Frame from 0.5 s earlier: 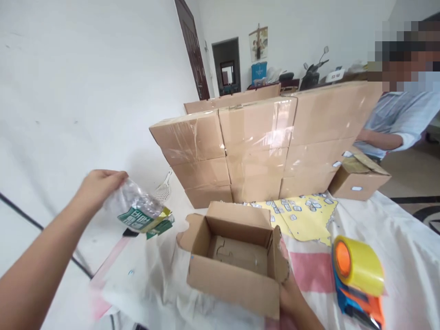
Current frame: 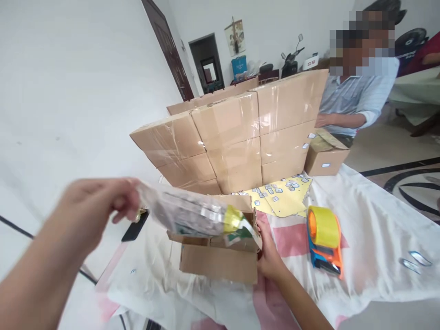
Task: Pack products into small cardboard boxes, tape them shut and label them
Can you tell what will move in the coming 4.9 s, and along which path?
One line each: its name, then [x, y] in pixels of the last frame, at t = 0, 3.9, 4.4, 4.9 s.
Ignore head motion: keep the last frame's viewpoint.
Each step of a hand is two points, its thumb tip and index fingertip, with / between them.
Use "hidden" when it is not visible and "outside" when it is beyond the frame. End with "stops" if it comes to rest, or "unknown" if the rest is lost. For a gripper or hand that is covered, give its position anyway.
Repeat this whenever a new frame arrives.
orange and blue tape dispenser with yellow roll: [324, 240] [297, 255] [285, 258] [278, 263]
right hand: [241, 256]/[252, 218] [316, 249]/[298, 238] [301, 250]/[294, 263] [290, 251]/[290, 267]

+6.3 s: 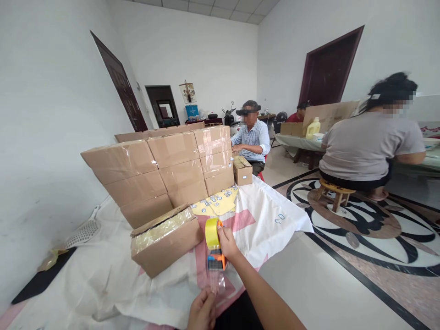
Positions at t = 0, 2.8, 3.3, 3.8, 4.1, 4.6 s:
orange and blue tape dispenser with yellow roll: [215, 244] [241, 215] stops
strip of clear tape: [216, 281] hidden [156, 235] [144, 243] [128, 257] [119, 291]
right hand: [218, 225]/[219, 239] [243, 205]/[251, 203] [173, 226]/[174, 218] [143, 235]/[140, 220] [129, 250]/[113, 244] [119, 245]/[118, 215]

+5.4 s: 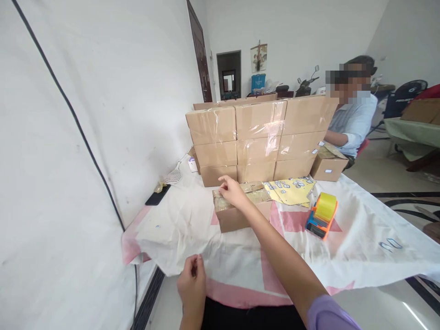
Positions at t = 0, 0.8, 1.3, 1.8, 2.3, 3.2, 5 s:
small cardboard box with old yellowish tape: [241, 207] [241, 207] [240, 208] [243, 208] [242, 208] [243, 208] [229, 208]
strip of clear tape: [208, 225] [224, 196] [219, 203] [221, 201] [219, 203] hidden hidden
left hand: [201, 255]/[201, 258] [226, 222]/[227, 208] [225, 224]/[226, 211] [224, 222]/[226, 210] [227, 224]/[227, 213] [227, 224]/[228, 214] [210, 222]/[201, 212]
right hand: [222, 190]/[217, 181] [227, 182]/[228, 178] [219, 193]/[219, 186] [222, 194]/[217, 187] [222, 196]/[215, 190] [221, 197]/[219, 183] [311, 183]/[307, 180]

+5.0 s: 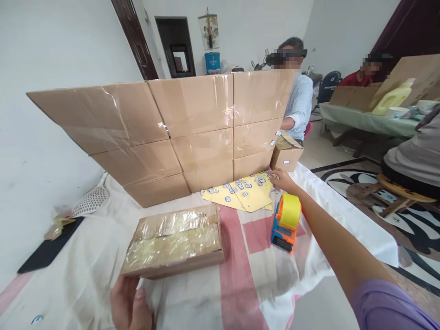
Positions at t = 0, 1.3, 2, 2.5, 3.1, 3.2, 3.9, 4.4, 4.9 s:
small cardboard box with old yellowish tape: [175, 242] [170, 244] [163, 248] [163, 249] [162, 248] [162, 248] [168, 241] [161, 243] [159, 245]
small white and blue label sticker: [269, 174] [290, 208] [221, 235] [221, 236] [217, 235] [215, 236] [217, 239] [214, 236] [215, 233]
left hand: [138, 283]/[124, 267] [141, 276]/[131, 274] [139, 278]/[127, 275] [144, 276]/[127, 275] [151, 274]/[130, 274] [152, 273]/[131, 273] [153, 271]/[134, 267] [155, 270]/[132, 268] [155, 271]/[131, 271]
right hand: [271, 178]/[268, 175] [292, 190]/[290, 194] [226, 238]/[222, 238] [224, 242]/[219, 239] [219, 238]/[213, 234] [218, 238]/[212, 234] [218, 239]/[213, 238] [218, 243]/[211, 234] [221, 260]/[217, 232]

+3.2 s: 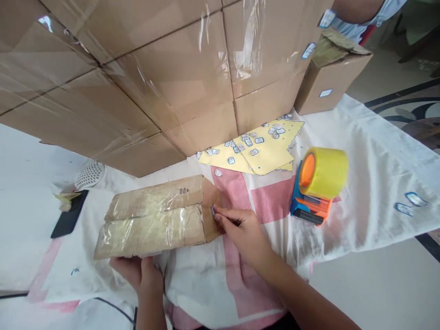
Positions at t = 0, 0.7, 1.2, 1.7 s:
right hand: [216, 214]/[210, 207] [215, 216]/[211, 213] [216, 219]/[207, 208] [222, 237]/[213, 208]

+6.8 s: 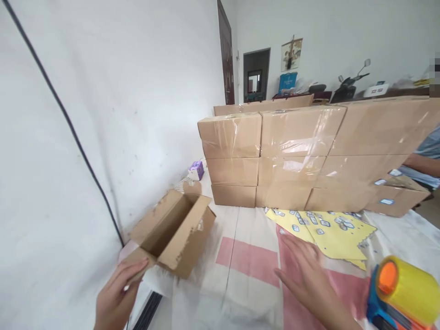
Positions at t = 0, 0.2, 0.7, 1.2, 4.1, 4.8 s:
small cardboard box with torn flaps: [175, 234] [219, 253] [233, 231] [232, 223] [226, 233] [237, 233]
purple tissue pack: [197, 171] [197, 171] [197, 171] [199, 166] [245, 228] [245, 228]
left hand: [142, 272]/[148, 264] [170, 256]/[175, 254] [196, 188]/[190, 176] [202, 168]/[194, 166] [207, 218]/[203, 214] [207, 233]/[197, 230]
right hand: [285, 274]/[285, 242] [249, 264]/[248, 222] [247, 251]/[248, 242] [255, 230]/[255, 228] unknown

